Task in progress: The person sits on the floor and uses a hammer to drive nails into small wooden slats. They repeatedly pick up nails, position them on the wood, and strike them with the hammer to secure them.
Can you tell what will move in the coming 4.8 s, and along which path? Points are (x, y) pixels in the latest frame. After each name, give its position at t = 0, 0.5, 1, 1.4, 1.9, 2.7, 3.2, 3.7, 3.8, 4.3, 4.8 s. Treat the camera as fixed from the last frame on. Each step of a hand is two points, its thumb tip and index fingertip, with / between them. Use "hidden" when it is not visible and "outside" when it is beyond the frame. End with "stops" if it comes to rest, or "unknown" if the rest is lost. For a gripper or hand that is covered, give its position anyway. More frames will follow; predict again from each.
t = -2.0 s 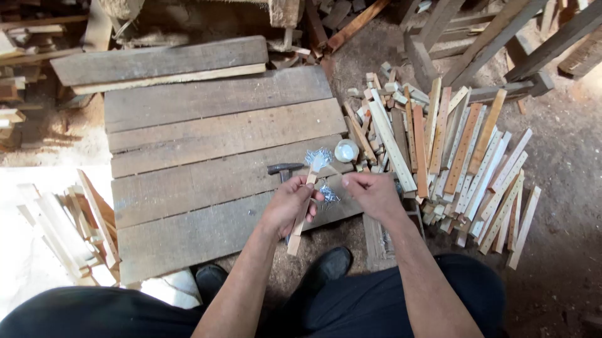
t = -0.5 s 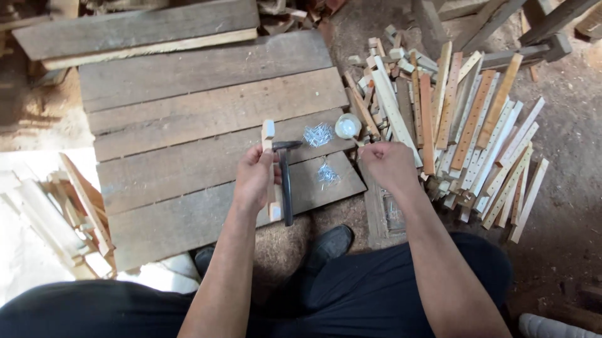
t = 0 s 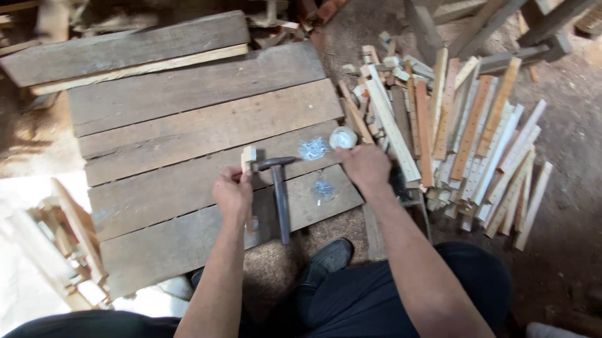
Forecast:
short wooden piece with end blocks: (249, 188) (243, 191) (243, 191) (243, 191) (243, 191) (243, 191) (241, 183) (283, 171) (292, 175) (297, 189) (280, 179)
long pinkish wooden slat with holes: (446, 108) (446, 108) (443, 114) (423, 102) (317, 153) (281, 171) (214, 181) (273, 172) (282, 175) (296, 182) (273, 165)
left hand: (247, 173)/(243, 172) (300, 156)/(296, 151) (438, 165)/(431, 161) (425, 123)/(416, 121) (322, 149)/(326, 146) (281, 170)/(285, 164) (206, 175)/(217, 174) (253, 159)/(264, 155) (258, 153)/(275, 154) (295, 172)/(286, 154) (265, 166)/(258, 154)
right hand: (335, 156)/(346, 168) (409, 157)/(410, 171) (436, 157)/(434, 159) (406, 166)/(417, 165) (326, 207)/(324, 207) (285, 206)/(290, 176) (227, 193)/(243, 201) (282, 170)/(274, 160) (290, 172)/(282, 159) (292, 187)/(276, 176) (295, 254)/(312, 211)

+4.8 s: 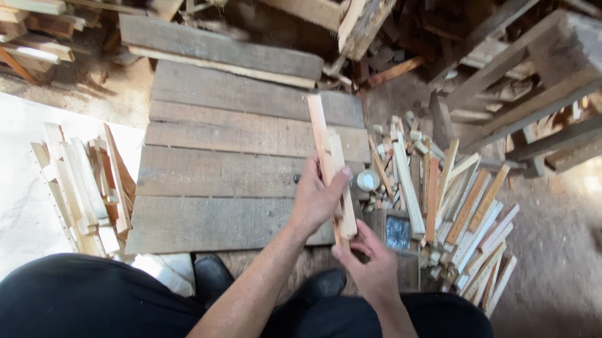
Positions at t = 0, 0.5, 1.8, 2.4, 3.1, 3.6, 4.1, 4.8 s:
short wooden piece with end blocks: (342, 186) (332, 178) (334, 174) (336, 175) stops
left hand: (346, 170)/(333, 160) (334, 159)/(320, 154) (340, 163)/(326, 157) (341, 165)/(326, 159) (342, 165)/(322, 160) (343, 164)/(323, 160) (345, 167)/(324, 162) (345, 169)/(335, 152)
right hand: (335, 252)/(356, 220) (343, 236)/(348, 216) (341, 231)/(340, 220) (345, 231)/(344, 221) (347, 231)/(352, 219) (348, 233)/(353, 221) (350, 234)/(354, 223) (340, 237)/(356, 221)

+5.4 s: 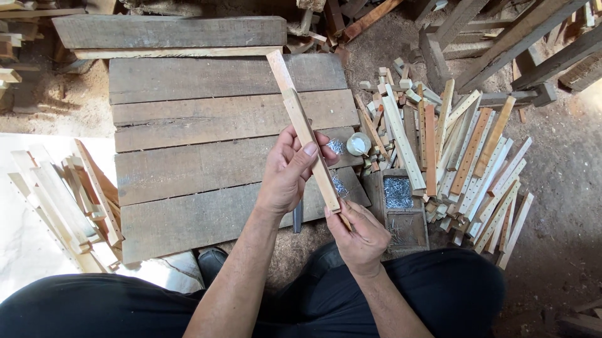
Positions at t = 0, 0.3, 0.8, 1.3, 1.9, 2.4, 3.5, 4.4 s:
short wooden piece with end blocks: (311, 151) (312, 155) (328, 176) (315, 195) (320, 180) (305, 180) (260, 188) hidden
long pinkish wooden slat with holes: (309, 143) (308, 142) (327, 172) (309, 191) (320, 182) (304, 178) (266, 187) (258, 179)
left hand: (314, 146)/(312, 125) (314, 147)/(311, 126) (321, 158)/(333, 142) (297, 150)/(309, 132) (330, 166)/(327, 152) (315, 152)/(306, 142) (276, 170)/(269, 168) (262, 158)/(249, 146)
right hand: (324, 208)/(337, 201) (320, 224)/(342, 189) (329, 214)/(322, 213) (326, 228)/(307, 224) (322, 222)/(314, 219) (307, 194)/(301, 191) (277, 165)/(279, 161) (315, 152)/(316, 150)

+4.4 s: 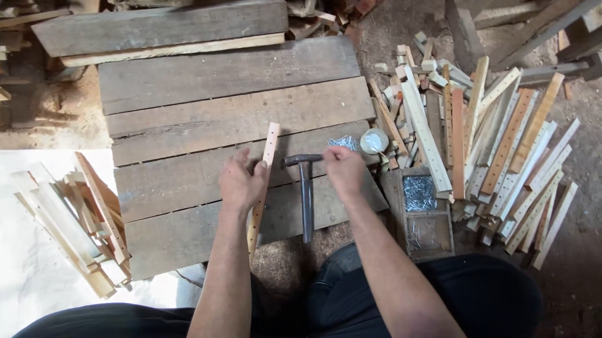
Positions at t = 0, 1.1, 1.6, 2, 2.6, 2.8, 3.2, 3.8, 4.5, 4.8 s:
hammer: (306, 192) (306, 192) (306, 192) (306, 192) (306, 192) (306, 192) (305, 189) (310, 187) (293, 182) (289, 180)
small bunch of nails: hidden (340, 156) (325, 159) (329, 151) (274, 161) hidden hidden hidden hidden hidden
small steel nail: hidden hidden hidden (317, 157) (268, 162) (267, 162) (264, 159) (267, 157) (268, 158) hidden
left hand: (264, 165)/(249, 152) (291, 164)/(287, 151) (314, 164)/(309, 154) (310, 158)/(314, 161) (273, 163)/(275, 162) (268, 165)/(271, 168) (264, 160)/(265, 157) (265, 158)/(267, 155) (267, 165)/(269, 161) (267, 165)/(269, 161)
right hand: (322, 153)/(323, 151) (341, 153)/(343, 149) (330, 152)/(328, 152) (329, 150)/(331, 144) (280, 162)/(272, 150) (273, 168)/(272, 148) (295, 190)/(310, 187) (302, 184)/(302, 191) (295, 192)/(292, 168) (289, 193)/(287, 168)

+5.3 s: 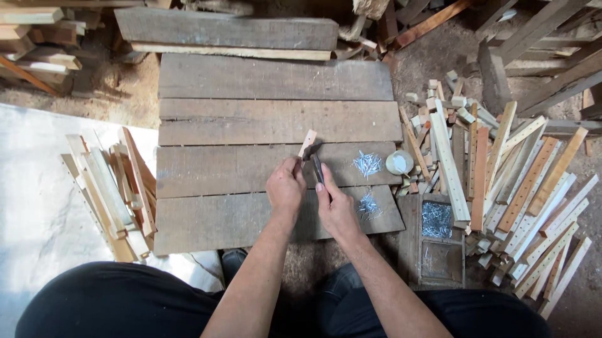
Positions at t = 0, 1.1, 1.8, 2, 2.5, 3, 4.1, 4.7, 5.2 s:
hammer: (321, 180) (327, 183) (329, 177) (338, 173) (327, 195) (327, 198) (327, 198) (327, 198) (338, 193)
left hand: (298, 166)/(301, 161) (297, 171)/(304, 157) (297, 167)/(291, 152) (297, 165)/(297, 155) (298, 166)/(299, 160) stops
right hand: (323, 187)/(324, 166) (329, 195)/(332, 173) (320, 189)/(320, 184) (334, 183)/(331, 184) (324, 177)/(326, 181) (303, 153)/(303, 155) (304, 160)/(301, 156) (304, 163)/(301, 159) (328, 192)/(328, 198)

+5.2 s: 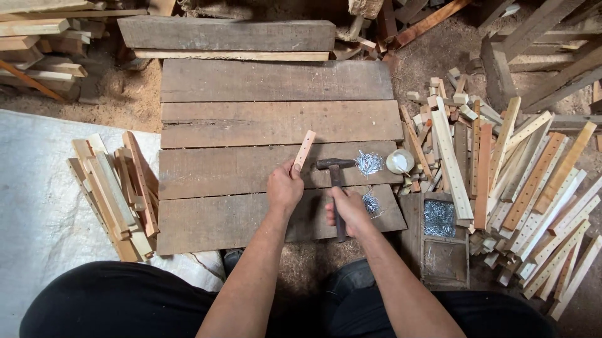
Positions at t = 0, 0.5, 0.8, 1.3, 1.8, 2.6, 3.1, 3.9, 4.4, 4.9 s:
long pinkish wooden slat with holes: (289, 185) (289, 187) (289, 185) (289, 185) (289, 185) (289, 186) (285, 187) (287, 175) (288, 186) (270, 197)
hammer: (337, 192) (316, 188) (314, 184) (321, 177) (314, 182) (318, 178) (316, 183) (339, 194) stops
left hand: (297, 167)/(297, 162) (293, 168)/(296, 166) (292, 168)/(296, 164) (295, 166)/(295, 162) (294, 171)/(297, 166) (294, 170)/(295, 165) (292, 168)/(294, 165) (279, 161)/(271, 146) (314, 206)/(316, 204) (294, 180)/(290, 175)
right hand: (327, 192)/(328, 198) (317, 196)/(320, 173) (317, 194)/(318, 170) (322, 192)/(323, 167) (316, 192)/(315, 168) (316, 190)/(320, 167) (309, 193)/(317, 165) (299, 213)/(308, 201) (326, 203)/(322, 203) (361, 173)/(372, 171)

